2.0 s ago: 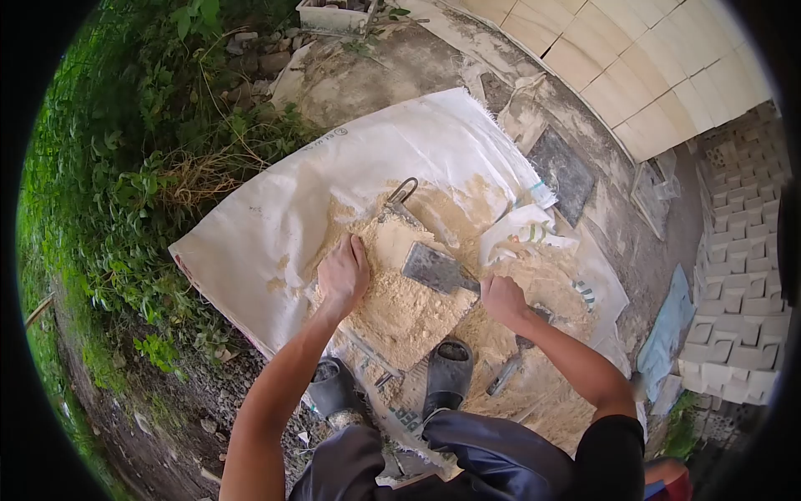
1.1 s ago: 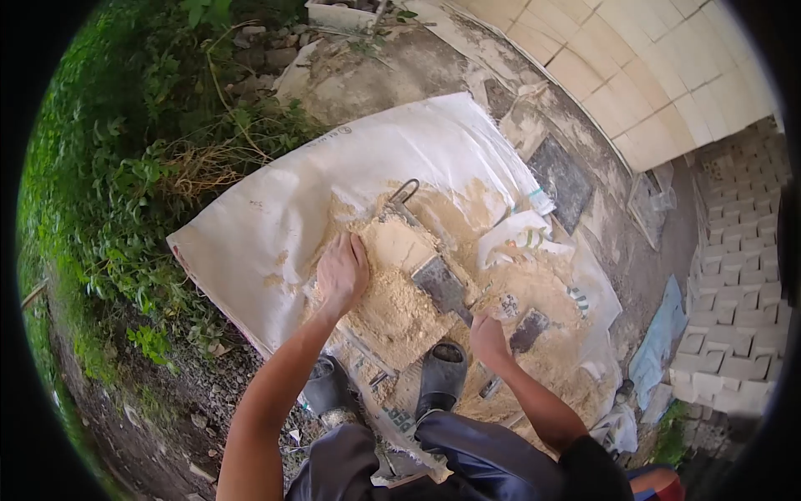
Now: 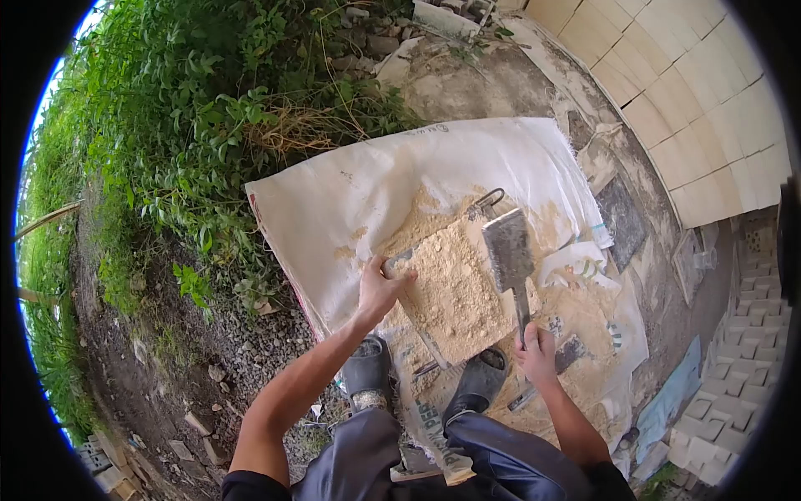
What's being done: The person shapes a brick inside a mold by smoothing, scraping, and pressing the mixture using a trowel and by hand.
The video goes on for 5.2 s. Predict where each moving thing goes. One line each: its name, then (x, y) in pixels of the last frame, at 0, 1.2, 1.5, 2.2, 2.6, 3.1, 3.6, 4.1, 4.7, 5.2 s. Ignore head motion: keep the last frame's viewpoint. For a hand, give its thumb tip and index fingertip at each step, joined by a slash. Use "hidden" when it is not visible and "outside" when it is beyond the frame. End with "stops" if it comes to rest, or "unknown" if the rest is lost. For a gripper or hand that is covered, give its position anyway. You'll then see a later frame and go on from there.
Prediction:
long-handled metal tamping paddle: (512, 263) (559, 294) (559, 295) (563, 290) (623, 276) (521, 298) (431, 297) (416, 292) (433, 283) (439, 277)
left hand: (412, 273)/(393, 263) (493, 288)/(502, 246) (480, 306)/(506, 292) (465, 280)/(492, 277) (461, 276)/(473, 274) (467, 273)/(487, 259) (402, 259)/(435, 239) (387, 265)/(430, 242) (434, 239)/(433, 240) (426, 243)/(429, 242)
right hand: (531, 317)/(521, 343) (541, 321)/(539, 328) (539, 320)/(536, 325) (559, 315)/(545, 330) (607, 322)/(581, 339) (497, 328)/(464, 343) (395, 318)/(373, 319) (387, 318)/(369, 322) (390, 309)/(365, 314) (390, 306)/(363, 310)

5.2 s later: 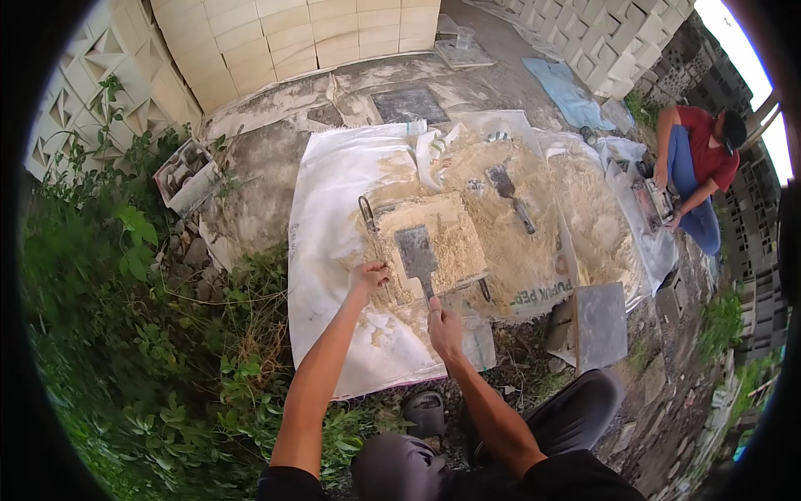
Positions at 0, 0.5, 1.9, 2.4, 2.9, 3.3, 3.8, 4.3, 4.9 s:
long-handled metal tamping paddle: (418, 261) (421, 258) (422, 262) (485, 252) (475, 261) (411, 269) (412, 277) stops
left hand: (387, 267)/(386, 266) (393, 285)/(390, 282) (393, 287)/(390, 284) (442, 276)/(442, 258) (421, 272)/(423, 265) (369, 272)/(370, 259) (368, 270)/(382, 258) (376, 264)/(379, 260) (380, 275)/(387, 273)
right hand: (432, 300)/(430, 325) (433, 297)/(432, 320) (433, 302)/(431, 325) (485, 286)/(478, 310) (481, 296)/(475, 323) (423, 302)/(423, 328) (420, 306)/(425, 331) stops

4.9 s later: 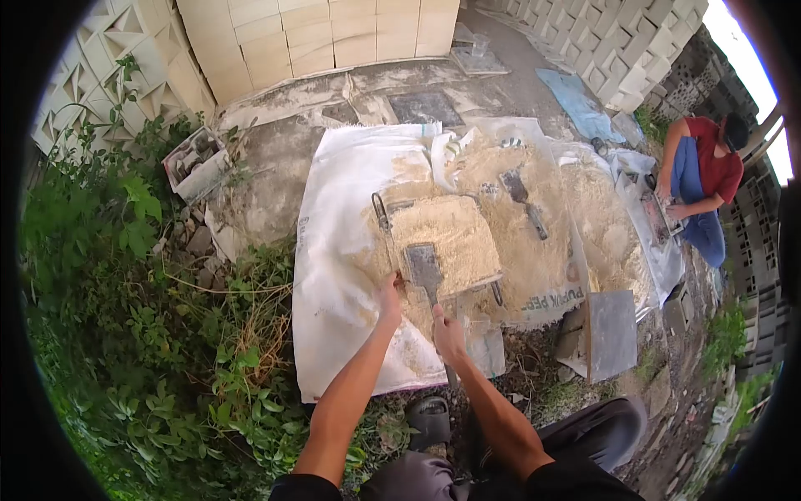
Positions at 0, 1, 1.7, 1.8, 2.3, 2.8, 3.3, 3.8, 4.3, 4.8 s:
long-handled metal tamping paddle: (427, 273) (438, 260) (435, 276) (455, 271) (466, 263) (425, 271) (426, 268) (439, 259) (433, 269) (426, 278)
left hand: (391, 273)/(397, 271) (391, 273)/(400, 276) (381, 253)/(376, 247) (394, 236)/(385, 222) (429, 280)/(434, 274) (395, 273)/(400, 275) stops
right hand: (437, 306)/(435, 336) (442, 302)/(437, 330) (445, 310)/(442, 340) (462, 308)/(454, 336) (475, 299)/(470, 329) (438, 302)/(439, 333) (438, 304)/(437, 334) (444, 302)/(439, 328) (434, 308)/(434, 332) (435, 310)/(437, 338)

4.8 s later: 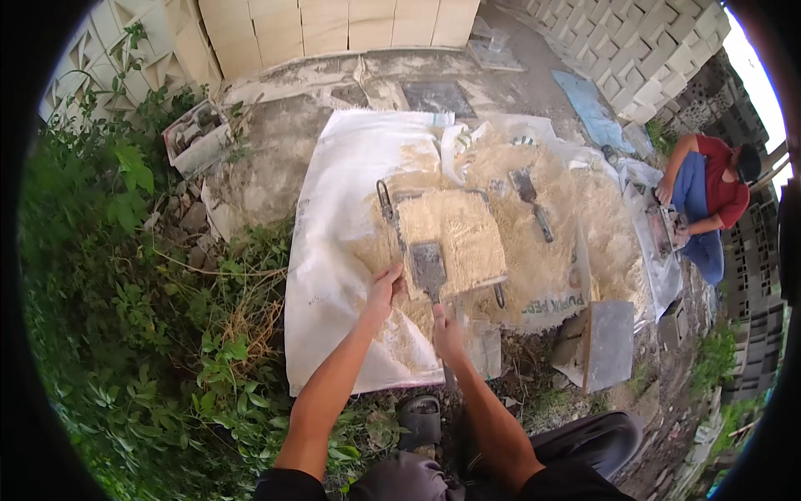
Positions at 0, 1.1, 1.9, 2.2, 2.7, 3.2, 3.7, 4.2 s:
long-handled metal tamping paddle: (429, 273) (485, 256) (442, 259) (445, 230) (442, 226) (443, 227) (434, 238) (424, 235)
left hand: (398, 266)/(402, 268) (445, 283)/(449, 264) (407, 242)/(406, 232) (407, 239)/(400, 218) (389, 240)/(402, 236) (382, 242)/(400, 237) stops
right hand: (437, 307)/(436, 336) (492, 294)/(479, 326) (449, 322)/(441, 339) (456, 303)/(448, 331) (453, 303)/(443, 336) (452, 305)/(444, 336) (448, 306)/(442, 336) (442, 296)/(438, 332)

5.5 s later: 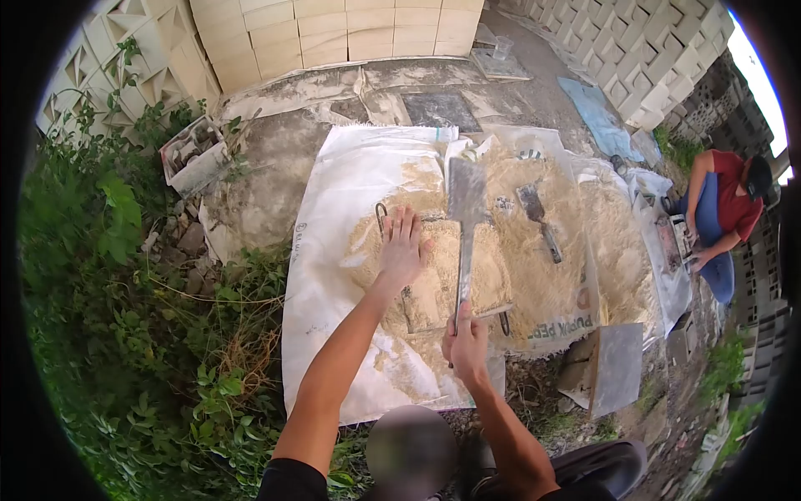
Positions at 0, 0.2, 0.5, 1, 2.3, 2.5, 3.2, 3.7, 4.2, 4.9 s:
long-handled metal tamping paddle: (467, 208) (505, 137) (471, 145) (412, 184) (412, 222) (414, 210) (421, 211) (497, 201) (472, 234) (483, 243)
left hand: (430, 238)/(415, 211) (434, 233)/(423, 208) (404, 231)/(385, 235) (407, 291)/(395, 288) (391, 306)/(395, 308) (390, 306)/(393, 309) (391, 299)/(384, 303) (466, 222)/(439, 212) (440, 270)/(414, 265) (412, 319)/(408, 332)
right hand: (467, 304)/(448, 330) (512, 196)/(498, 196) (504, 156)/(510, 190) (430, 169)/(445, 187) (423, 186)/(440, 187) (425, 181)/(436, 188) (442, 179)/(462, 185) (523, 198)/(533, 222) (495, 219)/(508, 239) (508, 243)/(525, 255)

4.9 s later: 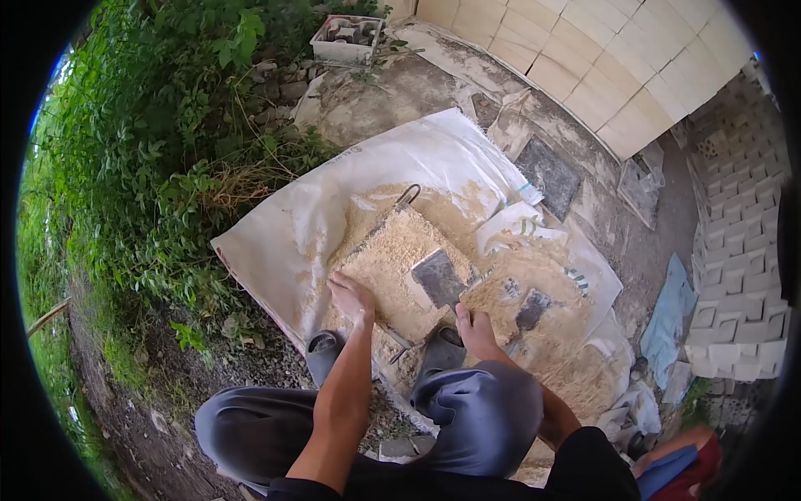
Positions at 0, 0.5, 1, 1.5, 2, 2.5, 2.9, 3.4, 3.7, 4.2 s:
long-handled metal tamping paddle: (443, 286) (495, 304) stops
flat metal trowel: (531, 313) (531, 313) (531, 313) (528, 314) (517, 239) (368, 188) (370, 214) (360, 222) (354, 201) (364, 197)
large white woven sack: (363, 190) (363, 190) (363, 190) (401, 191) (359, 199) (342, 219) stops
left hand: (335, 270)/(332, 279) (335, 273)/(328, 274) (360, 182)/(340, 169) (392, 200)/(381, 197) (346, 229)/(351, 209) (328, 280)/(329, 258) (331, 265)/(335, 247) (330, 247)/(331, 236) (309, 220)/(309, 214) (326, 244)/(328, 230)
right hand: (454, 305)/(461, 330) (500, 326)/(494, 338) (523, 329)/(542, 325) (514, 334)/(534, 323) (520, 263)/(534, 244) (374, 178)/(366, 173) (376, 215)/(370, 207) (362, 230)/(357, 223) (358, 208)/(353, 198) (378, 189)/(374, 181)

